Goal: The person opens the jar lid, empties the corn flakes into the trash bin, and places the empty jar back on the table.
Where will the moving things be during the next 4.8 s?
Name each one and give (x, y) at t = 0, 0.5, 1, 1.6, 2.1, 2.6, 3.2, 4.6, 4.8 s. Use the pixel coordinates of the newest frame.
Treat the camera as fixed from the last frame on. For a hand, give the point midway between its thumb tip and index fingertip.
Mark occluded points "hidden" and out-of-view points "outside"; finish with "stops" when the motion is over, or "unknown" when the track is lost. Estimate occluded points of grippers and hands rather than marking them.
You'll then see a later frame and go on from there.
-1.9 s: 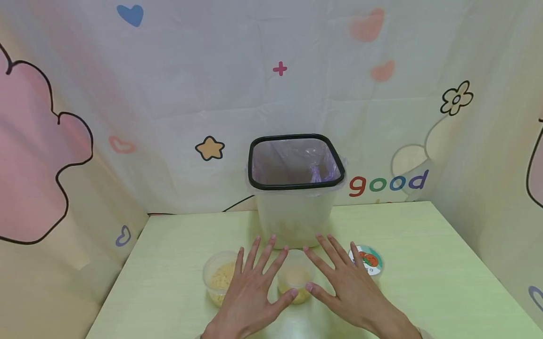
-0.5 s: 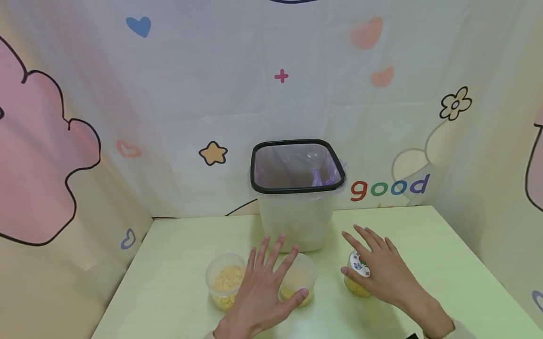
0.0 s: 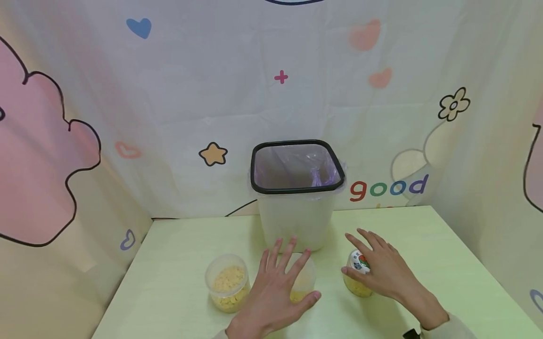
small clear plastic jar: (360, 281) (360, 281) (358, 281) (350, 265) (344, 251) (329, 246) (316, 246) (297, 259) (297, 260)
round lid with strawberry label: (363, 263) (363, 263) (363, 262) (362, 251) (359, 242) (344, 239) (333, 238) (312, 252) (312, 252)
left hand: (314, 264) (320, 265) (320, 264) (316, 259) (314, 256) (311, 253) (309, 249) (303, 242) (302, 242)
right hand: (341, 247) (345, 255) (346, 257) (346, 243) (341, 233) (327, 229) (315, 228) (293, 240) (292, 241)

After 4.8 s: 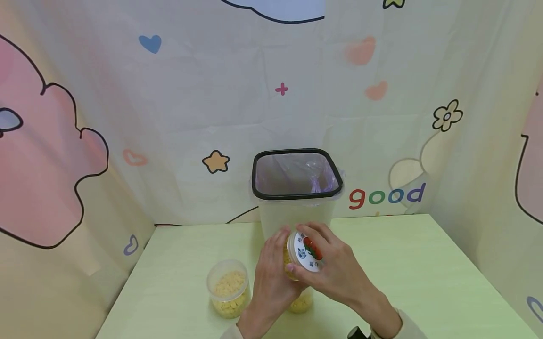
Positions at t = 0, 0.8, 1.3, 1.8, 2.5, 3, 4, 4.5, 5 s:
right hand: (291, 243) (293, 238) (292, 240) (293, 243) (297, 247) (296, 253) (301, 245) (300, 238) (296, 241)

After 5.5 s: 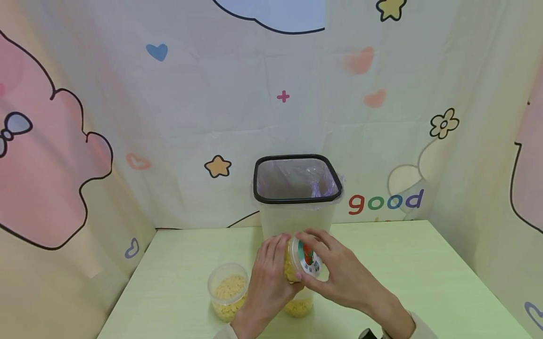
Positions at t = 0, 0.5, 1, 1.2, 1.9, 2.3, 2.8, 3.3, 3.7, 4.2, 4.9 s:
right hand: (295, 250) (299, 258) (296, 257) (296, 247) (295, 240) (294, 244) (294, 252) (297, 257) (298, 245) (298, 237) (295, 247)

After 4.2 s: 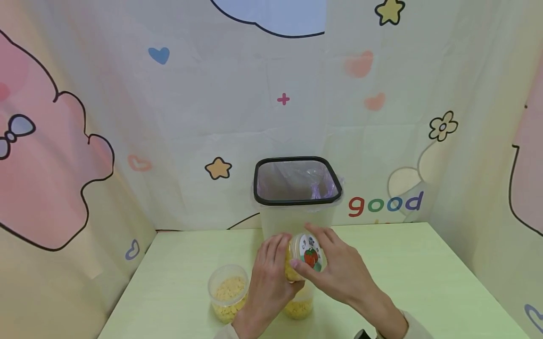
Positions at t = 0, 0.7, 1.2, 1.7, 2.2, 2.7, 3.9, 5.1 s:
small clear plastic jar: (294, 258) (292, 260) (292, 259) (293, 256) (291, 256) (290, 256) (284, 256) (277, 254)
round lid with strawberry label: (311, 255) (310, 258) (312, 256) (323, 247) (341, 253) (350, 265) (356, 287) (361, 287)
left hand: (297, 252) (297, 252) (295, 252) (295, 250) (292, 248) (291, 249) (286, 250) (280, 249)
right hand: (298, 238) (295, 248) (297, 249) (309, 241) (325, 244) (334, 254) (342, 279) (341, 273)

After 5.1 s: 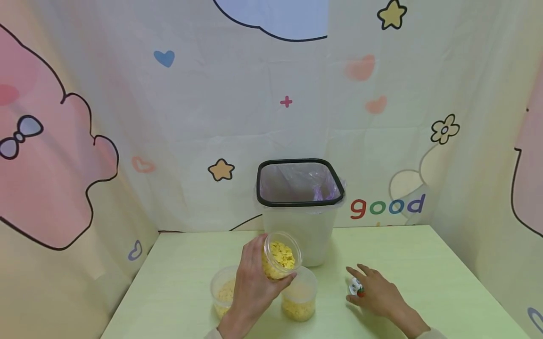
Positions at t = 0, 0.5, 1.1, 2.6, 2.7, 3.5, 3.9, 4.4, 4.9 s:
small clear plastic jar: (280, 255) (277, 253) (268, 238) (253, 198) (253, 194) (252, 178) (254, 171) (259, 165) (263, 161)
left hand: (282, 250) (279, 246) (270, 234) (255, 196) (255, 193) (254, 178) (256, 172) (261, 167) (264, 162)
right hand: (343, 275) (336, 257) (337, 240) (329, 185) (330, 183) (327, 174) (327, 171) (331, 174) (332, 176)

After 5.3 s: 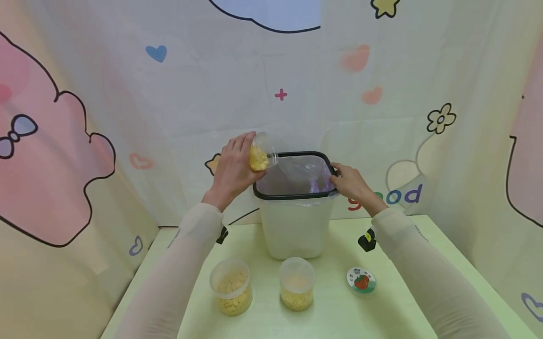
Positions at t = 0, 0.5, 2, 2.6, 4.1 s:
small clear plastic jar: (261, 153) (263, 154) (267, 160) stops

